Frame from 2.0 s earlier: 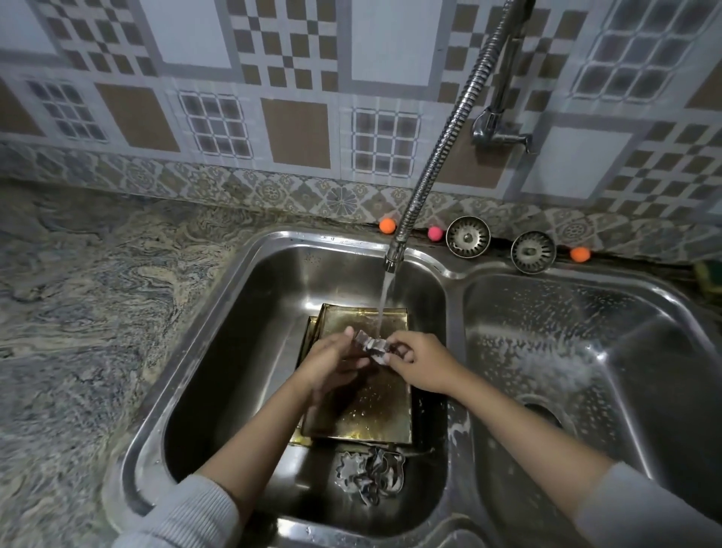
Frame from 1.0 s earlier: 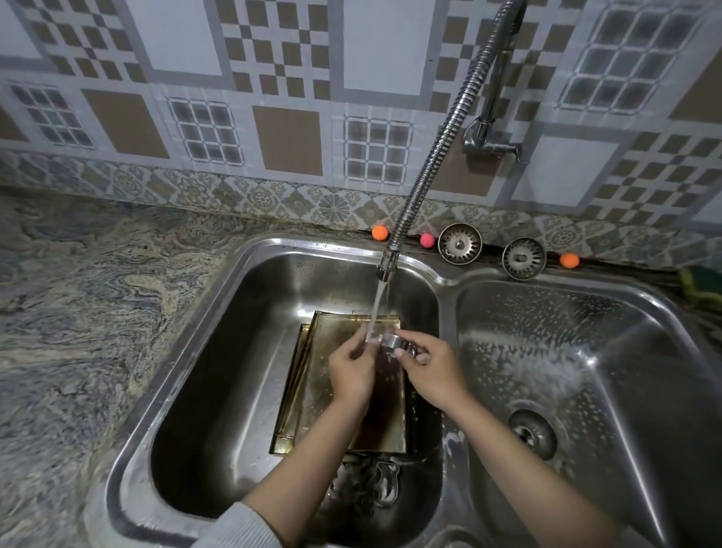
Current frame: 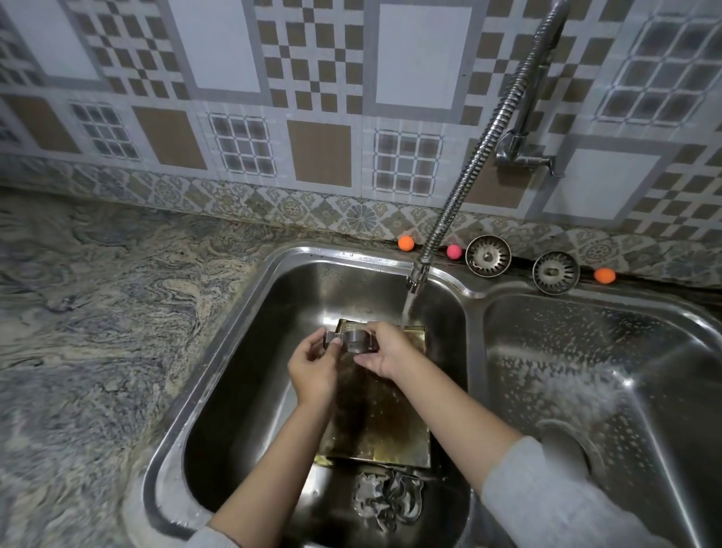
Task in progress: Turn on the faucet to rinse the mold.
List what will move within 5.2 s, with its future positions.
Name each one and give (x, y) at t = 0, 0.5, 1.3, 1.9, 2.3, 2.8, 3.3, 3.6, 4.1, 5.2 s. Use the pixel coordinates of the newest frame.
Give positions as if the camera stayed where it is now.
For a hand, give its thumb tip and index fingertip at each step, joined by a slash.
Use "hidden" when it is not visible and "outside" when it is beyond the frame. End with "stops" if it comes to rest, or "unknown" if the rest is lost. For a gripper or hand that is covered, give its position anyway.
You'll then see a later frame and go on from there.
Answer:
long wavy metal cookie cutter: (351, 340) (399, 338) (391, 344) (409, 340) (377, 339) (517, 425) outside stops
bell-shaped metal cookie cutter: (399, 494) (399, 494) (399, 494) (399, 494) (399, 494) (399, 494) (400, 495) (400, 495) (412, 422) (415, 339)
left hand: (339, 340)/(328, 327) (390, 337)/(381, 326) (381, 343)/(375, 334) (394, 343)/(391, 334) (360, 340)/(358, 333) (399, 450)/(396, 445) (399, 484)/(394, 487) (393, 483)/(386, 483) (397, 409)/(393, 416) (410, 334)/(410, 327)
right hand: (362, 331)/(357, 333) (411, 329)/(405, 329) (403, 337)/(398, 332) (420, 333)/(416, 327) (385, 337)/(383, 326) (538, 451)/(537, 424) outside/(523, 540) (528, 543)/(521, 493) (475, 415)/(473, 392) (423, 336)/(425, 323)

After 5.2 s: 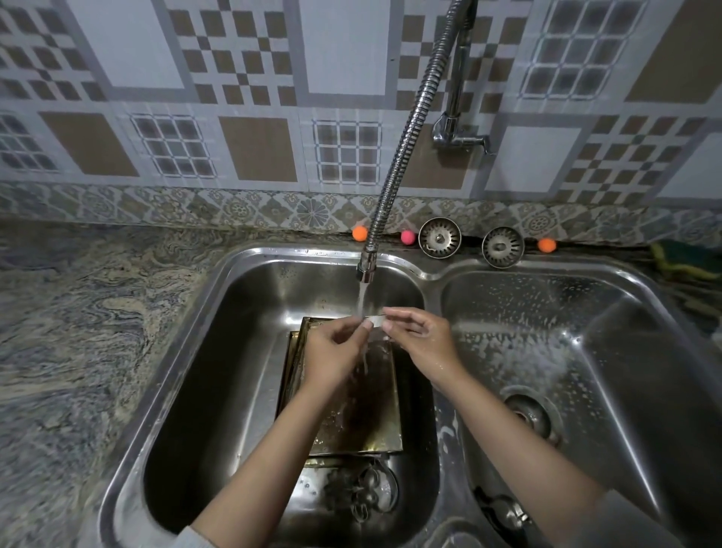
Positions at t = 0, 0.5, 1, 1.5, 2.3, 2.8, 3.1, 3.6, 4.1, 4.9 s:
bell-shaped metal cookie cutter: (373, 328) (353, 326) (377, 326) (347, 328) (357, 329) (427, 344) (512, 463) (513, 515) stops
rounded metal cookie cutter: (380, 488) (380, 488) (380, 488) (380, 488) (380, 488) (380, 488) (380, 488) (385, 489) (384, 436) (376, 326)
left hand: (369, 324)/(369, 317) (346, 320)/(345, 314) (371, 316)/(371, 326) (340, 314)/(341, 316) (347, 317)/(351, 319) (371, 372)/(371, 360) (371, 486)/(373, 484) (372, 502)/(361, 497) (366, 435)/(368, 418) (363, 319)/(358, 312)
right hand: (382, 324)/(382, 310) (359, 324)/(358, 309) (386, 321)/(383, 305) (358, 322)/(354, 307) (366, 330)/(366, 309) (440, 345)/(439, 323) (524, 453)/(511, 443) (510, 491)/(499, 478) (434, 405)/(425, 392) (390, 320)/(389, 304)

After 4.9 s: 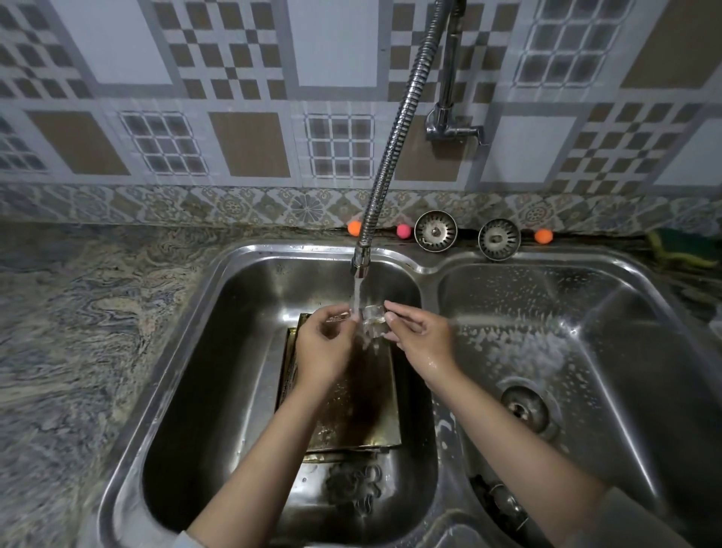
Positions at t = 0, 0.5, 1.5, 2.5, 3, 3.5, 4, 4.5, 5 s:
rounded metal cookie cutter: (371, 321) (353, 324) (342, 313) (327, 321) (467, 365) (508, 492) (510, 501) stops
gingerbread man cookie cutter: (365, 493) (365, 493) (365, 493) (365, 493) (365, 493) (364, 492) (374, 412) (365, 329) (367, 320)
left hand: (358, 315)/(354, 308) (338, 319)/(337, 309) (326, 304)/(325, 297) (313, 305)/(311, 299) (367, 407)/(369, 401) (353, 513)/(347, 510) (370, 438)/(357, 421) (353, 337)/(347, 330) (357, 314)/(357, 317)
right hand: (386, 315)/(385, 299) (368, 323)/(368, 306) (362, 311)/(358, 300) (345, 317)/(344, 306) (490, 368)/(483, 344) (521, 487)/(509, 472) (429, 405)/(422, 374) (375, 332)/(379, 326) (374, 322)/(376, 314)

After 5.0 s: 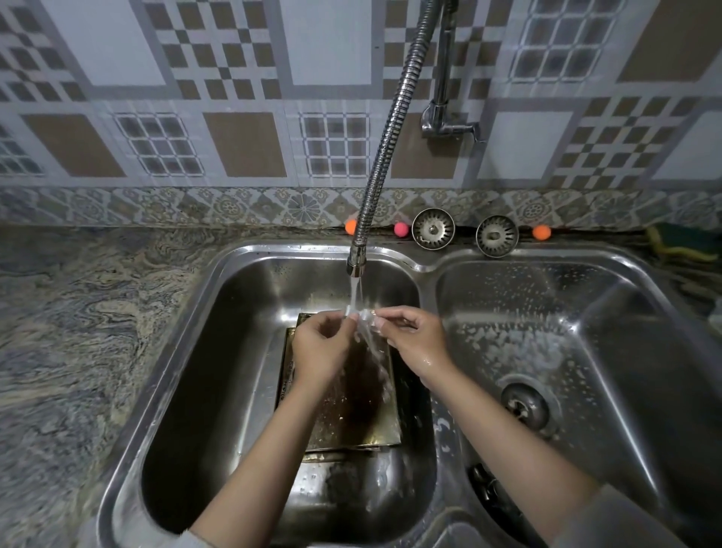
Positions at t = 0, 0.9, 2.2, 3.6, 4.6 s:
gingerbread man cookie cutter: (364, 319) (356, 322) (460, 365) (505, 502) (505, 502)
fluted metal cookie cutter: (345, 484) (345, 484) (345, 484) (373, 359) (350, 317)
left hand: (355, 313)/(355, 317) (338, 314)/(342, 302) (371, 389)/(379, 371) (361, 360)/(364, 352) (337, 319)/(340, 305)
right hand: (372, 320)/(374, 313) (370, 318)/(367, 310) (476, 360)/(471, 348) (382, 351)/(374, 338) (359, 318)/(355, 308)

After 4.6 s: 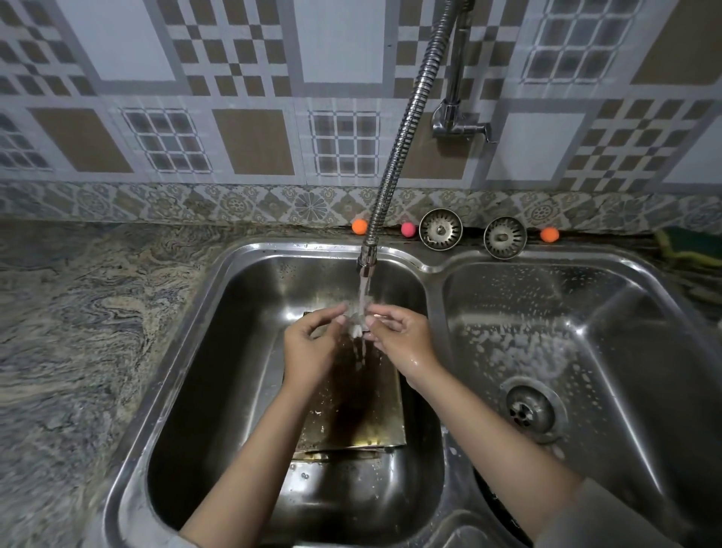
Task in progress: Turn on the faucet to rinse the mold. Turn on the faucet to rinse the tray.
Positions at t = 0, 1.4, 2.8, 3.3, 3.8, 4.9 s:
fluted metal cookie cutter: (358, 318) (356, 320) (506, 488) stops
tarnished metal baking tray: (352, 381) (352, 381) (356, 379) (358, 369) (365, 324) (383, 296)
left hand: (344, 318)/(347, 305) (343, 316)/(347, 303) (309, 410)/(311, 395) (300, 378)/(311, 366) (303, 346)/(307, 332) (334, 308)/(338, 294)
right hand: (367, 319)/(363, 308) (369, 321)/(365, 311) (511, 454)/(505, 454) (393, 368)/(382, 349) (311, 349)/(303, 307) (350, 311)/(345, 274)

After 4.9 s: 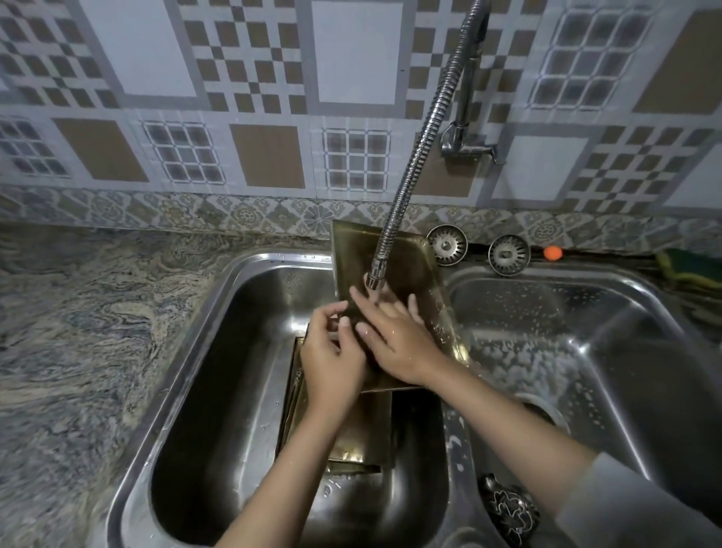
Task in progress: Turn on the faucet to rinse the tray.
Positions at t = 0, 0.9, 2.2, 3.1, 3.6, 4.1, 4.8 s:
tarnished metal baking tray: (394, 308) (375, 325) (347, 335) (385, 362) (377, 357) (390, 372) (389, 365)
left hand: (344, 319)/(348, 306) (316, 333)/(322, 321) (344, 321)/(353, 299) (333, 355)/(330, 326) (327, 344)/(322, 318) (347, 358)/(338, 330) (339, 357)/(341, 328)
right hand: (359, 322)/(354, 285) (337, 354)/(325, 315) (354, 352)/(354, 325) (373, 352)/(373, 309) (384, 323)/(393, 288) (388, 319)/(400, 286) (350, 365)/(346, 320)

